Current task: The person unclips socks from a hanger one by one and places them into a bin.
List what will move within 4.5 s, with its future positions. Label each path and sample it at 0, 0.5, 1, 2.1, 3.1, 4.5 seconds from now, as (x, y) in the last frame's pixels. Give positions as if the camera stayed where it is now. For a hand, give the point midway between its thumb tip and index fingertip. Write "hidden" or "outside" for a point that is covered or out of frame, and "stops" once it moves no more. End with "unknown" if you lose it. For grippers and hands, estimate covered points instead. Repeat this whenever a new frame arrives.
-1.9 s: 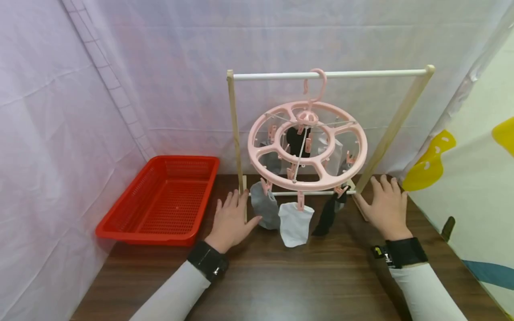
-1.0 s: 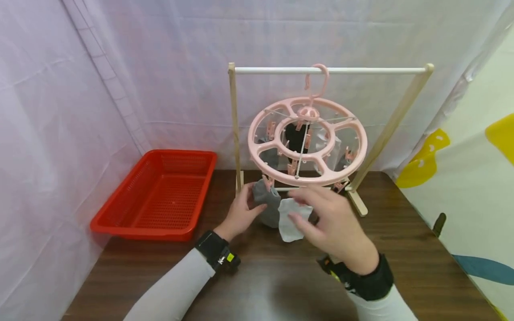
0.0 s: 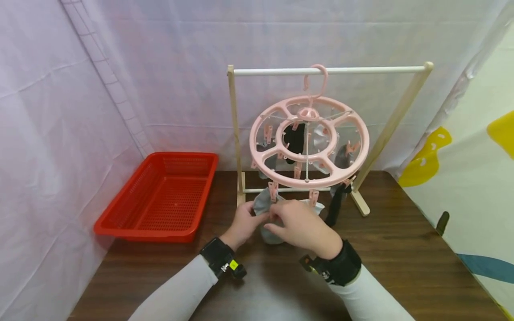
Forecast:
gray sock: (266, 212) (272, 222) (273, 223) (274, 224) (273, 224) (262, 217)
left hand: (269, 210) (270, 217) (271, 219) (272, 220) (272, 220) (262, 211)
right hand: (266, 224) (277, 214) (274, 200) (275, 191) (276, 190) (281, 187)

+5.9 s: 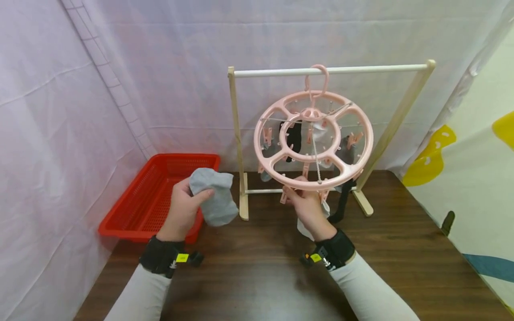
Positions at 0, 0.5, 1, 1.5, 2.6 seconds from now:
gray sock: (214, 196) (189, 193) (177, 192) (181, 203) (184, 213)
left hand: (212, 183) (187, 178) (175, 183) (182, 195) (192, 189)

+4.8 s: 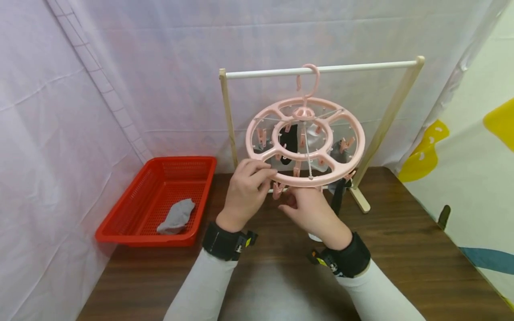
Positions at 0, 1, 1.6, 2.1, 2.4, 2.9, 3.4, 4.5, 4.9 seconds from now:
white sock: (314, 236) (314, 236) (314, 236) (314, 236) (314, 236) (314, 236) (314, 236) (314, 236) (291, 220)
left hand: (271, 173) (272, 170) (273, 170) (272, 170) (268, 170) (261, 166) (263, 170) (282, 199) (288, 204)
right hand: (276, 197) (333, 171) (326, 172) (324, 171) (328, 170) stops

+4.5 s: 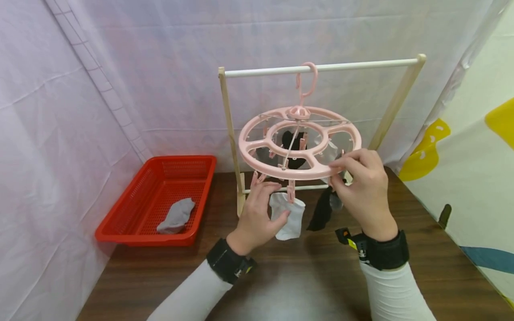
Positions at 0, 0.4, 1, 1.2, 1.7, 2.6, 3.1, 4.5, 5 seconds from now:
left hand: (282, 198) (287, 203) (287, 212) stops
right hand: (329, 167) (328, 168) (328, 169) (330, 170) (328, 176) (292, 206) (286, 195) (287, 192) (287, 190)

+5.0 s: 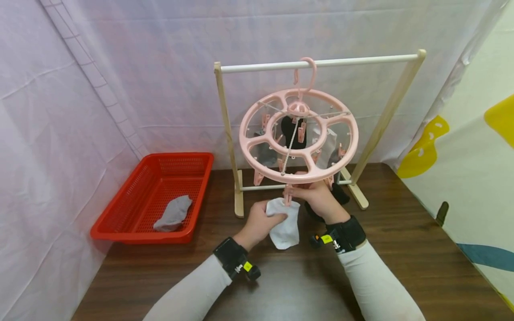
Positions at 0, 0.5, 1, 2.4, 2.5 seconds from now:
white sock: (284, 223) (276, 224) (260, 221) (177, 187) hidden
left hand: (283, 211) (275, 213) (260, 210) (167, 167) unknown

